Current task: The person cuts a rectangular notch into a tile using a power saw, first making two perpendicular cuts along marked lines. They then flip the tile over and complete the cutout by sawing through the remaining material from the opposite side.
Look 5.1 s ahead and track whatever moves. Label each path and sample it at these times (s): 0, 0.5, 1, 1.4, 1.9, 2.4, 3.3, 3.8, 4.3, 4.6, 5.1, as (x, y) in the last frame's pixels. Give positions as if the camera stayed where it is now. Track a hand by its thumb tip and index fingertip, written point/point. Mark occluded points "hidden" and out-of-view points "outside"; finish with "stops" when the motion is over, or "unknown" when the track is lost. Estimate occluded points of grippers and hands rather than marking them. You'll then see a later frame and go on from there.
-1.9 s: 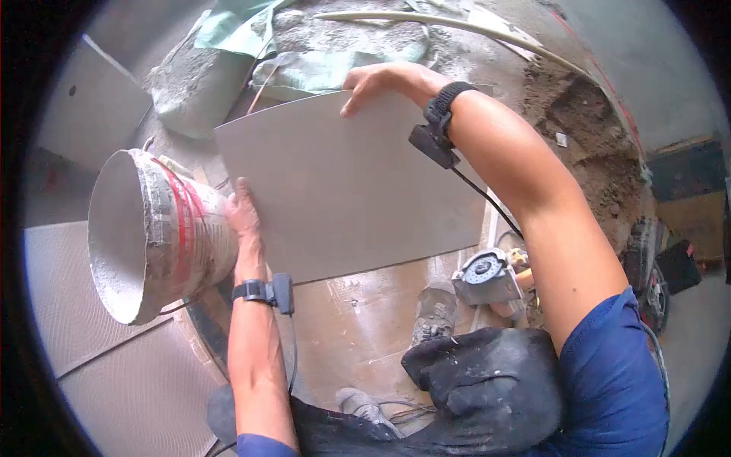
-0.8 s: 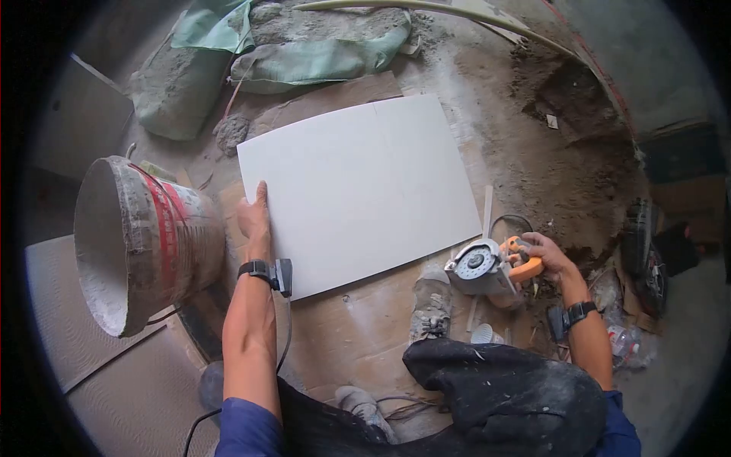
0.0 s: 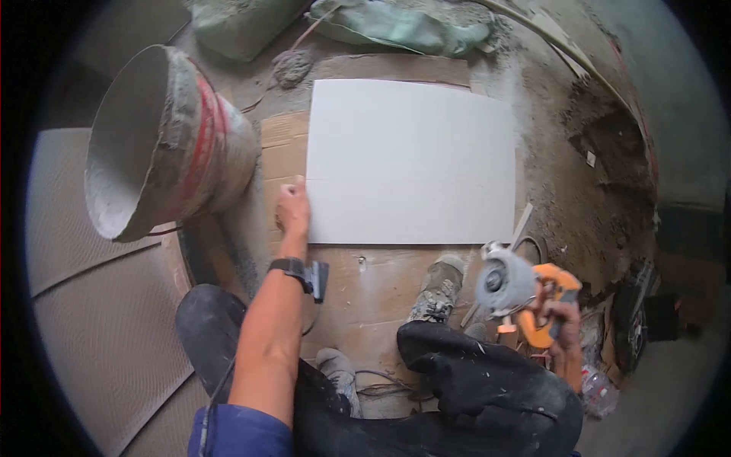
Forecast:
large white tile: (413, 162) (410, 163) (401, 162) (391, 168) (396, 169) (396, 167) stops
orange and grey power saw: (523, 292) (515, 98) (460, 79) (452, 89) (460, 98) (459, 98) (459, 97) (461, 96) (460, 97) stops
left hand: (295, 175)/(289, 189) (319, 197)/(305, 200) (314, 199)/(298, 205) (312, 202)/(297, 207) (320, 201)/(305, 206) stops
right hand: (553, 302)/(551, 286) (550, 119)/(550, 114) (501, 91)/(504, 86) (497, 88)/(498, 84) (505, 86)/(506, 84) (501, 86)/(502, 81) (504, 83)/(505, 82) (503, 85)/(506, 80) stops

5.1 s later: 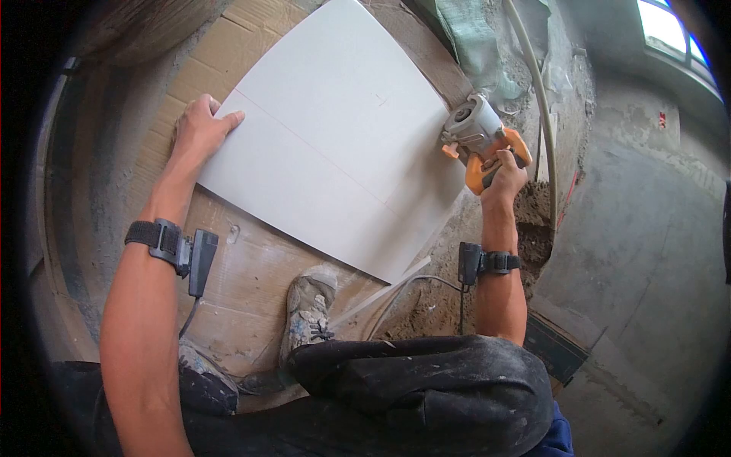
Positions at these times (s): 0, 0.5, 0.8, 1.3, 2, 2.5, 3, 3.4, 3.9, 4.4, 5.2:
orange and grey power saw: (482, 137) (481, 137) (480, 138) (477, 138) (474, 140) (472, 143) (469, 145) (467, 146) (465, 150) (463, 154) (459, 160)
right hand: (500, 151)/(503, 145) (496, 152)/(501, 143) (494, 153)/(498, 143) (494, 152)/(499, 143) (494, 154)/(495, 153) (488, 157)/(496, 151) (484, 160)/(490, 150) (486, 160)/(490, 156) (484, 166)/(489, 162) (480, 170)/(486, 161) (478, 177)/(483, 170)

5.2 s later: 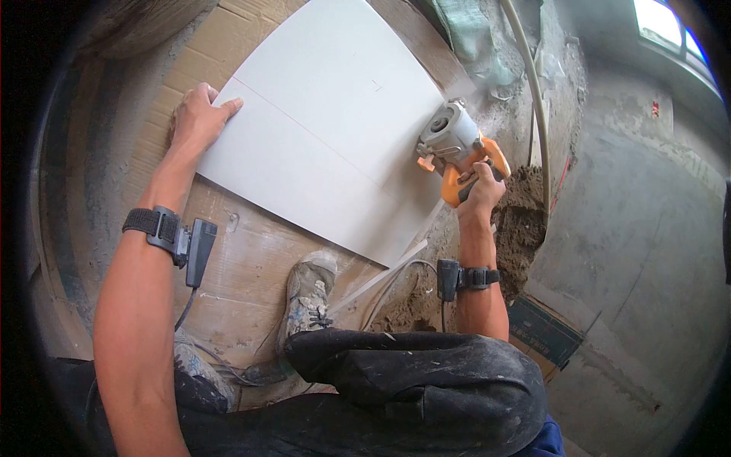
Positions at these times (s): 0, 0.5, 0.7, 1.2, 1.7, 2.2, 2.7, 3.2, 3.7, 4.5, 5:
large white tile: (337, 123) (339, 123) (341, 123) (343, 125) (346, 121) (347, 123) (349, 122) (352, 123) stops
orange and grey power saw: (458, 146) (458, 150) (458, 151) (457, 159) (458, 160) (457, 164) (456, 169) (457, 172) (456, 176) (453, 182) (452, 184)
right hand: (477, 163)/(481, 157) (475, 168)/(480, 162) (475, 169)/(481, 162) (477, 175)/(480, 172) (477, 179)/(480, 175) (477, 183)/(480, 179) (475, 190)/(479, 187) (475, 194)/(477, 190) (471, 200)/(476, 194) (471, 204)/(476, 200) (468, 210)/(474, 200)

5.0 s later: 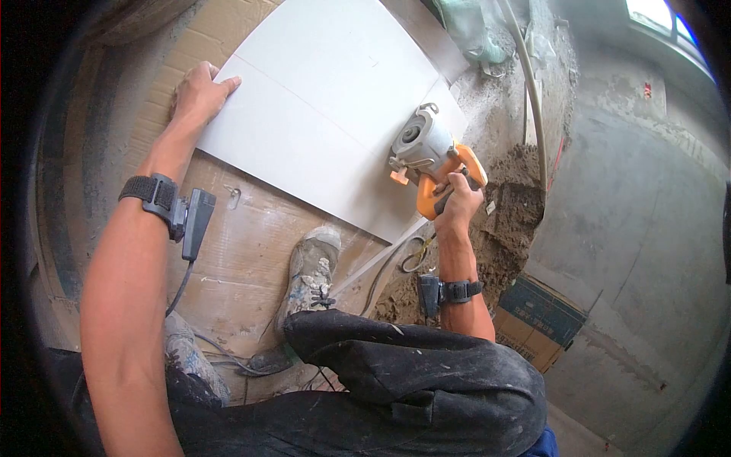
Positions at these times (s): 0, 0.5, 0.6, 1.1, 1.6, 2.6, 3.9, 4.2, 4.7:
large white tile: (336, 99) (337, 99) (338, 99) (339, 98) (340, 97) (343, 100) (336, 105) (346, 120) (301, 135)
orange and grey power saw: (433, 152) (433, 157) (433, 157) (432, 160) (430, 163) (456, 174) (443, 267) (441, 271) (421, 284)
left hand: (234, 80)/(212, 77) (235, 79)/(214, 74) (235, 78)/(215, 72) (236, 77)/(215, 72) (237, 78)/(216, 70) (238, 79)/(216, 71) (240, 137)/(236, 124) (263, 158)/(260, 135) (196, 168)/(201, 149)
right hand: (451, 174)/(456, 166) (450, 177)/(455, 170) (450, 178)/(455, 170) (452, 180)/(457, 175) (449, 185)/(452, 180) (477, 197)/(479, 190) (453, 292)/(456, 283) (450, 297)/(453, 288) (433, 307)/(436, 299)

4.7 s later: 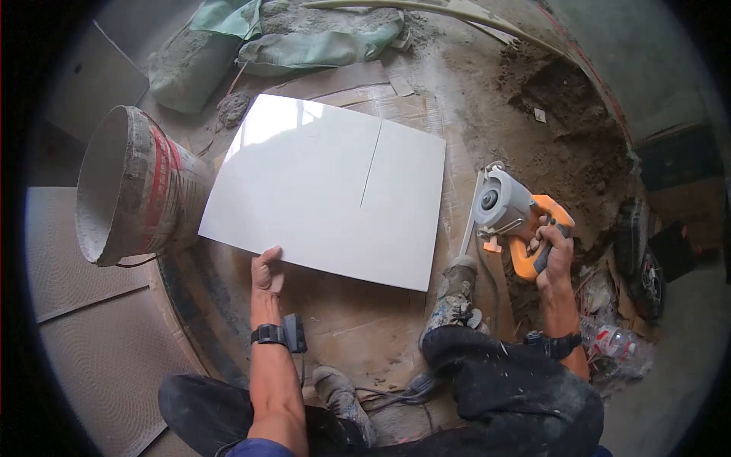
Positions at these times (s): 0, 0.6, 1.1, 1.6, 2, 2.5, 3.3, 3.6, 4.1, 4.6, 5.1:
large white tile: (331, 186) (328, 190) (315, 208) (329, 196) (345, 175) (348, 171) (353, 175) (346, 193) (354, 213) (363, 206) (378, 217)
orange and grey power saw: (514, 215) (505, 199) (505, 206) (507, 204) (510, 204) (508, 207) (506, 207) (503, 206) (502, 203) (505, 201) (457, 165)
left hand: (275, 248)/(274, 237) (249, 225)/(256, 227) (227, 249)/(245, 253) (229, 204)/(247, 202) (260, 146)/(267, 160) (283, 142)/(270, 154) (300, 221)/(300, 230) (278, 241)/(277, 247) (276, 226)/(255, 226) (297, 213)/(280, 212) (300, 225)/(283, 214)
right hand: (544, 227)/(543, 218) (533, 210)/(531, 201) (536, 215)/(534, 208) (539, 214)/(535, 207) (540, 213)/(538, 206) (539, 218)/(537, 210) (534, 214)/(532, 206) (535, 212)/(532, 203) (537, 203)/(532, 193) (541, 197)/(535, 188) (488, 154)/(487, 152)

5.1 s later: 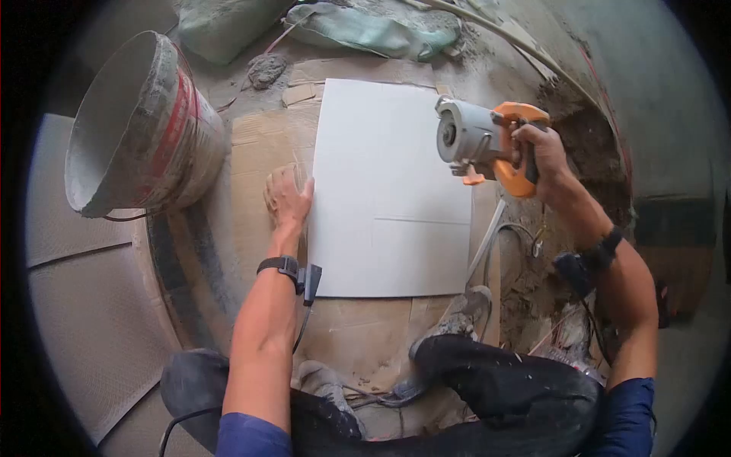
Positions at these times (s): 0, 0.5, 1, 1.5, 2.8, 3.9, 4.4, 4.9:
large white tile: (391, 189) (374, 167) stops
orange and grey power saw: (484, 139) (412, 74) (404, 69) stops
left hand: (311, 182)/(295, 169) (311, 190)/(304, 168) (311, 185)/(303, 165) (311, 186)/(304, 163) (313, 183)/(307, 161) stops
right hand: (516, 133)/(514, 132) (426, 62)/(427, 64) (417, 58)/(419, 56) stops

